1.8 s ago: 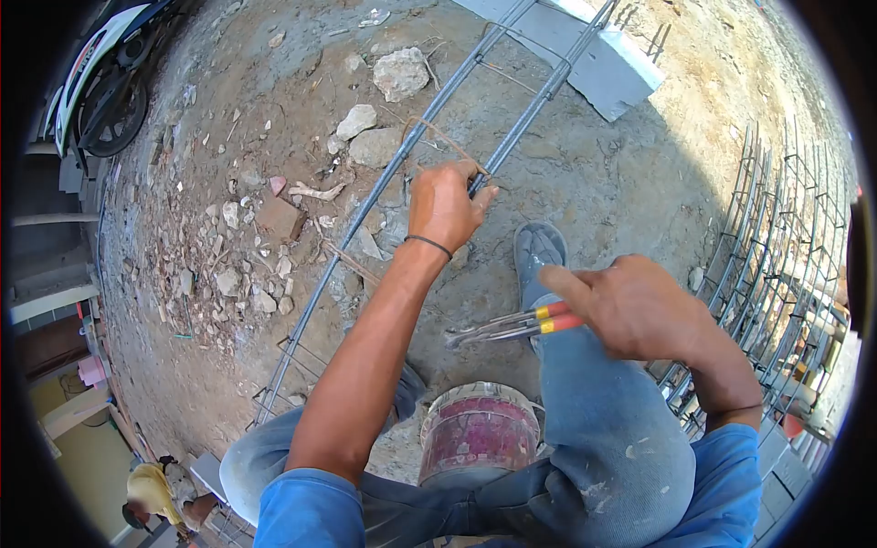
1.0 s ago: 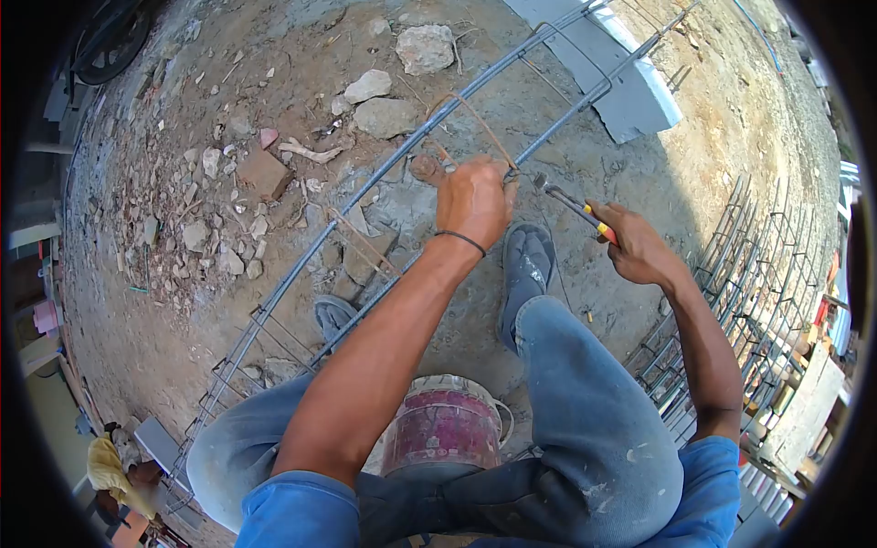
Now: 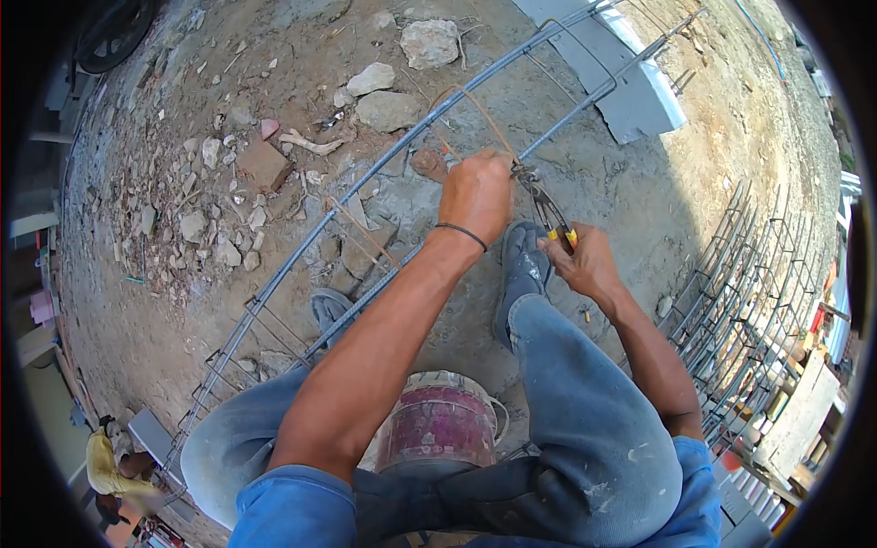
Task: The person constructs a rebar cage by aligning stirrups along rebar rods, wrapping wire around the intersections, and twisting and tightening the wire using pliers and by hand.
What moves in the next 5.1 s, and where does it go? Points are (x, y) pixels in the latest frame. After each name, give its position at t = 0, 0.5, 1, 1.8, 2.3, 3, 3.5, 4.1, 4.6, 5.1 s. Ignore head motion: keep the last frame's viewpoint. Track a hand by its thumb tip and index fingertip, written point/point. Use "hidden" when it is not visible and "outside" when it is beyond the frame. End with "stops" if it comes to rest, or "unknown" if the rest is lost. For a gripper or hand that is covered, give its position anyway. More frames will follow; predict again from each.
pliers with red and yellow handles: (551, 216) (542, 224) (576, 210) (575, 228) (574, 228) (569, 225) (567, 219) (572, 214) (571, 215) (572, 207)
thin dark tie wire: hidden hidden hidden (668, 226) (657, 244) (640, 270) (647, 246) (657, 221) (661, 213) (671, 203)
left hand: (508, 185)/(504, 173) (510, 181)/(509, 171) (515, 180)/(512, 172) (547, 166)/(561, 188) (575, 179)/(578, 191) (565, 169)/(570, 190) (564, 172)/(564, 191) (566, 167)/(569, 184) (565, 172)/(572, 177) (564, 165)/(571, 172)
right hand: (543, 246)/(559, 254) (531, 254)/(547, 261) (582, 244)/(596, 220) (596, 263)/(583, 256) (589, 262)/(579, 263) (579, 260)/(582, 261) (578, 243)/(577, 227) (588, 236)/(587, 223) (586, 252)/(585, 220) (603, 227)/(608, 216)

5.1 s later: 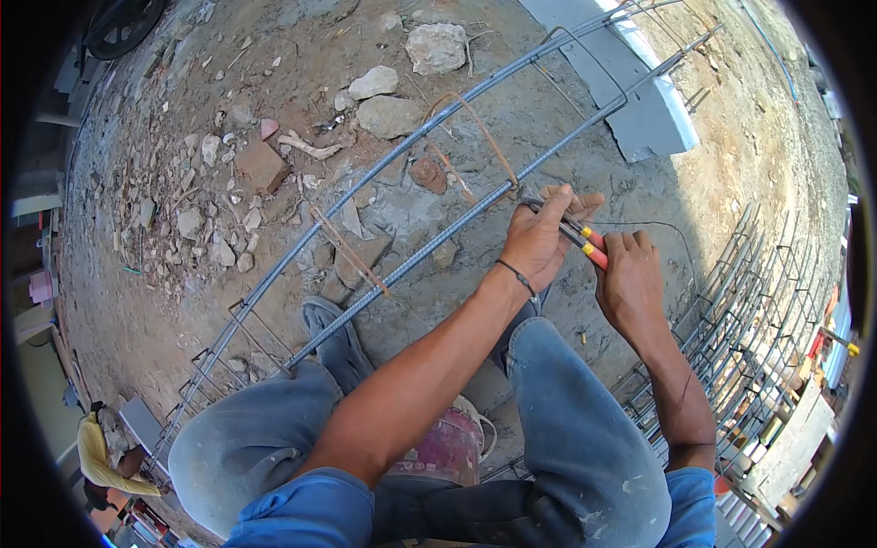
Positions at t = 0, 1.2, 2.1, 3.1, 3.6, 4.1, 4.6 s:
pliers with red and yellow handles: (573, 233) (562, 261) (594, 304) (607, 312) (734, 418) outside hidden
thin dark tie wire: (680, 236) (643, 296) hidden hidden hidden hidden hidden
long rebar cage with stirrups: (349, 252) (349, 252) (373, 260) (376, 261) outside (194, 484) (195, 473)
left hand: (567, 187)/(574, 195) (557, 199)/(562, 223) (492, 218)/(504, 188) (485, 205)/(506, 186) (704, 514)/(763, 401) (308, 547)/(301, 540) unknown
right hand: (604, 255)/(610, 244) (563, 297)/(564, 297) (586, 310)/(572, 310) (597, 322)/(585, 321) (705, 476)/(683, 450) outside unknown

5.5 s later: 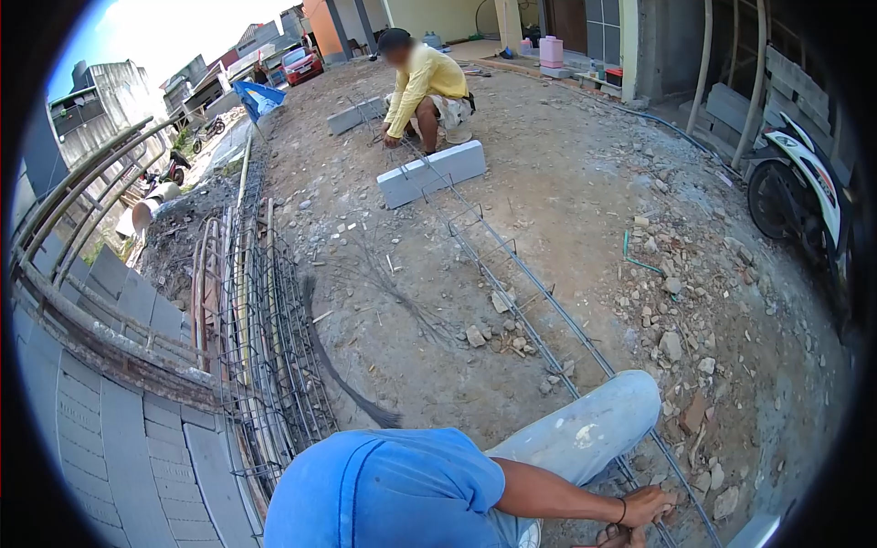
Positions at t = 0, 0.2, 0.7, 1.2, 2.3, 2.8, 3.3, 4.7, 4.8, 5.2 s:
pliers with red and yellow handles: hidden outside outside outside outside outside (607, 547) (617, 542) stops
left hand: (667, 505)/(660, 511) (667, 510)/(661, 512) (674, 516)/(664, 526) (687, 500)/(681, 512) (694, 493)/(689, 507) (668, 521)/(672, 520) (663, 511)/(666, 506) (659, 512)/(668, 507) (659, 512)/(668, 508) (668, 511)/(664, 510)
right hand: (630, 524)/(636, 515) (630, 527)/(636, 520) (628, 533)/(624, 531) (622, 531)/(613, 537) (620, 531)/(615, 544) (634, 531)/(633, 538) (641, 529)/(638, 531) (640, 526)/(637, 522) stops

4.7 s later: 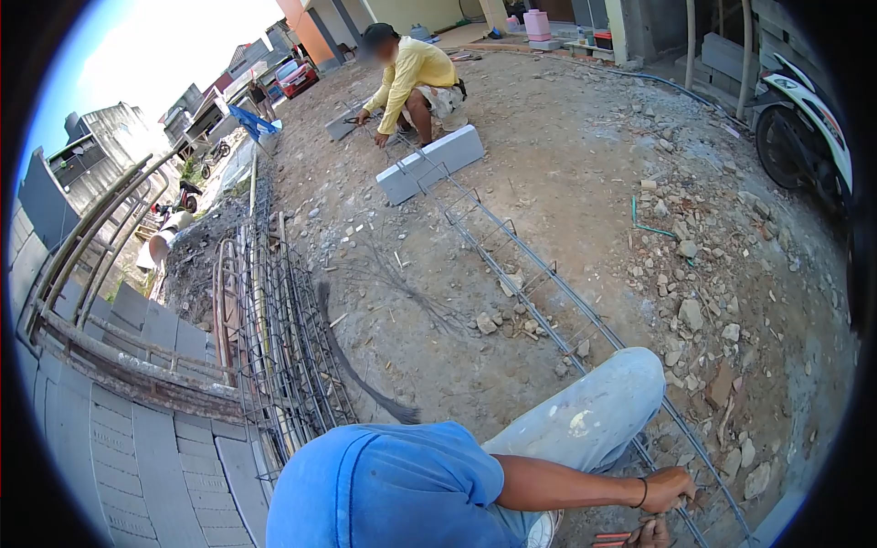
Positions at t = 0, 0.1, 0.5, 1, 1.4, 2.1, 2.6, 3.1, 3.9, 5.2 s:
long rebar cage with stirrups: (556, 315) (556, 316) (558, 315) (557, 314) (558, 314) (557, 313) (558, 315) (560, 315) (558, 315) (666, 443)
left hand: (674, 505)/(683, 500) (673, 506)/(683, 500) (682, 504)/(679, 504) (679, 506)/(672, 503) (682, 504)/(673, 501) (682, 506)/(683, 509) (676, 511)/(684, 513) (676, 510)/(683, 514) (675, 508)/(682, 511) (668, 464)/(674, 452)
right hand: (652, 521)/(650, 516) (652, 521)/(649, 517) (654, 520)/(654, 513) (652, 518)/(647, 513) (656, 516)/(656, 512) (654, 519)/(659, 512) (652, 520)/(658, 510) (644, 523)/(653, 516) (651, 519)/(650, 512) outside

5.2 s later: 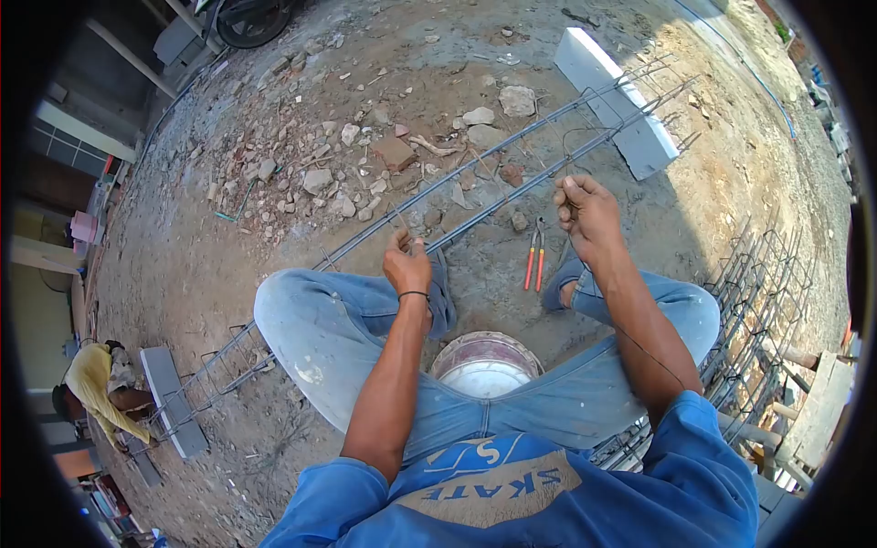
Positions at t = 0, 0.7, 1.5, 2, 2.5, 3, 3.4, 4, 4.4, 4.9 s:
thin dark tie wire: (592, 260) (632, 268) (586, 285) (584, 315) (473, 332) (462, 325) (454, 329) (389, 298) (403, 294) (431, 265)
long rebar cage with stirrups: (391, 244) (376, 258) (386, 246) (390, 257) (364, 265) (362, 263) (381, 245) (394, 255) (394, 253) (386, 244)
left hand: (417, 240)/(406, 232) (420, 268)/(408, 256) (429, 254)/(414, 262) (429, 252)/(410, 260) (430, 256)/(400, 251) (427, 252)/(388, 244) (429, 254)/(415, 258) (422, 243)/(417, 248) stops
right hand: (568, 181)/(560, 184) (635, 136)/(625, 135) (563, 177)/(555, 180) (535, 194)/(528, 199) (467, 315)/(464, 318) (430, 277)/(428, 281) (437, 271)/(433, 271) (430, 283)/(428, 280) (438, 280)/(434, 282) (438, 266)/(438, 271)

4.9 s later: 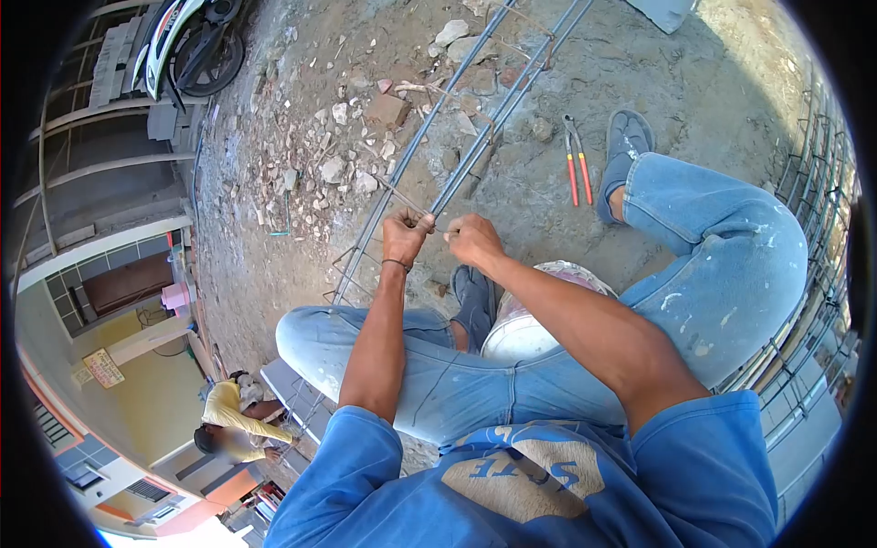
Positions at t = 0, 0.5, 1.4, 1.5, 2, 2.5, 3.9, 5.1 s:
thin dark tie wire: (441, 236) (471, 257) (471, 265) (468, 269) (449, 270) (441, 260) (438, 290) (442, 289)
long rebar cage with stirrups: (386, 233) (390, 229) (396, 229) (386, 241) (377, 254) (376, 256) (383, 251) (385, 245)
left hand: (430, 215)/(426, 222) (434, 221)/(426, 229) (433, 224)/(422, 233) (432, 225)/(423, 234) (431, 233)/(421, 233) (436, 236)/(424, 233) (432, 232)/(424, 234) (428, 224)/(423, 234)
right hand: (446, 237)/(451, 239) (449, 186)/(465, 188) (458, 159)/(487, 157) (451, 197)/(476, 184) (421, 244)/(406, 238) (413, 224)/(409, 221) (424, 241)/(418, 235) (448, 215)/(445, 218)

